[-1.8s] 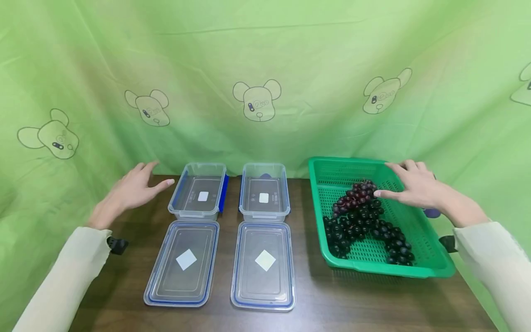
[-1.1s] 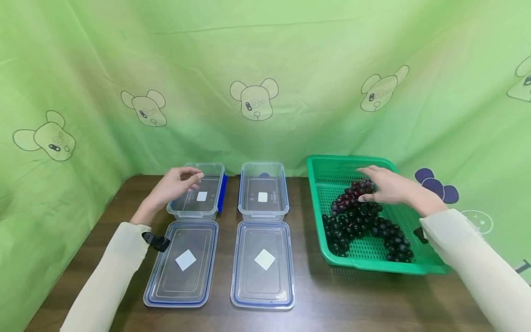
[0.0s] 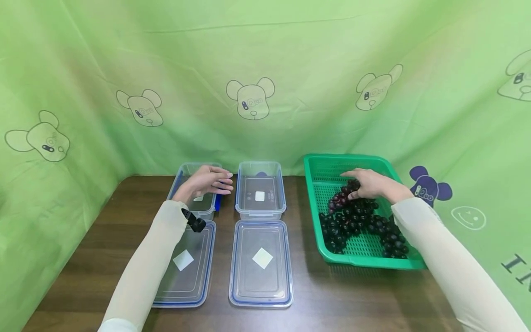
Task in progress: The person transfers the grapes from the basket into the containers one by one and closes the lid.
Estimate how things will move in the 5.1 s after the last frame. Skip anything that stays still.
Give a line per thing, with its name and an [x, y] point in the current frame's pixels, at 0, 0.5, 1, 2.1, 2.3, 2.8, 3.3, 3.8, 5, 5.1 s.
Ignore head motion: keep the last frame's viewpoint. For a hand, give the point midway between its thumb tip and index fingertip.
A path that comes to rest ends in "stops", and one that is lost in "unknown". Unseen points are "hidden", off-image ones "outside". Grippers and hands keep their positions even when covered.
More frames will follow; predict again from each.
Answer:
bunch of red grapes: [344, 195] [344, 195] [344, 195] [342, 198] [342, 198] [340, 196] [340, 196] [340, 192] [352, 179] [351, 179]
left hand: [245, 176] [251, 176] [252, 179] stops
right hand: [358, 186] [358, 189] [356, 194] [356, 197] [356, 196] [354, 196] [357, 194] [356, 190] [362, 176] [361, 175]

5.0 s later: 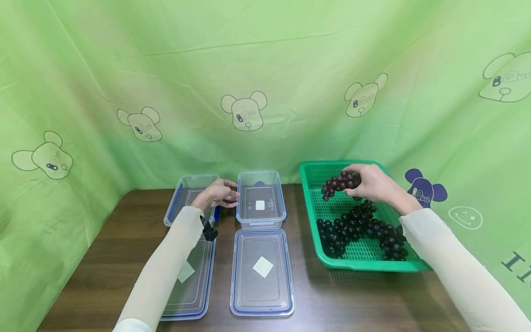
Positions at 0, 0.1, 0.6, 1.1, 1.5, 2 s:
bunch of red grapes: [344, 184] [342, 183] [334, 176] [322, 173] [305, 172] [284, 172]
right hand: [357, 181] [356, 180] [348, 172] [338, 167] [320, 165] [303, 162]

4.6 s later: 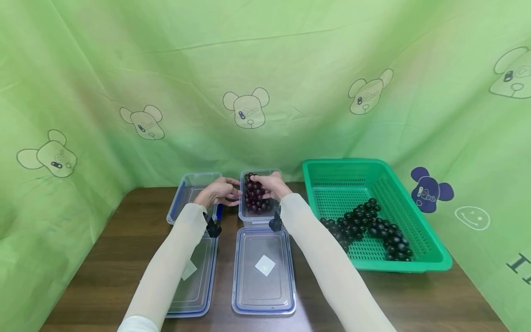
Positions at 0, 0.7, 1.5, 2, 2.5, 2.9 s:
right hand: [272, 178] [271, 183] [271, 190] [271, 186] [281, 166] [315, 166]

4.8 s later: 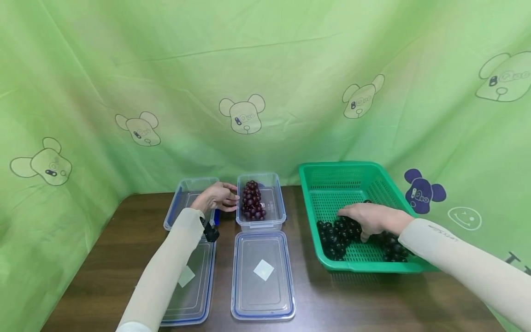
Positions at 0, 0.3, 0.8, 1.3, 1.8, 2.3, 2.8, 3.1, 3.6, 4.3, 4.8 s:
bunch of black grapes: [350, 227] [349, 227] [351, 222] [352, 215] [353, 200] [351, 192] [340, 177] [328, 170] [307, 167] [278, 178] [273, 188]
right hand: [363, 229] [362, 226] [362, 220] [365, 213] [366, 195] [371, 184] [360, 168] [348, 160] [327, 156] [294, 168] [292, 178]

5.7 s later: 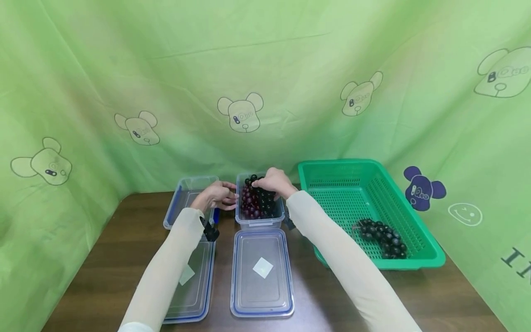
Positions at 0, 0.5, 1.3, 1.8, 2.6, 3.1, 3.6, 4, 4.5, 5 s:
left hand: [252, 192] [252, 191] [252, 192] [252, 192] [232, 180] [200, 184] [191, 187] [185, 194] stops
right hand: [275, 184] [275, 185] [281, 184] [280, 183] [305, 167] [332, 176] [363, 203] [369, 218] [378, 226] [384, 229]

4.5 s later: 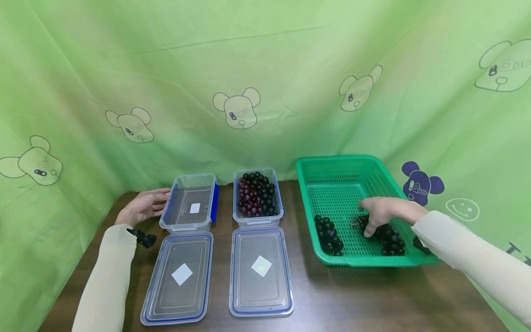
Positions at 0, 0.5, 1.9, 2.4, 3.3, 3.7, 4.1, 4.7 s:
bunch of black grapes: [384, 233] [384, 233] [375, 232] [370, 223] [352, 203] [336, 189] [318, 177] [277, 161]
right hand: [376, 222] [382, 225] [377, 222] [371, 215] [356, 198] [342, 184] [326, 169] [288, 151]

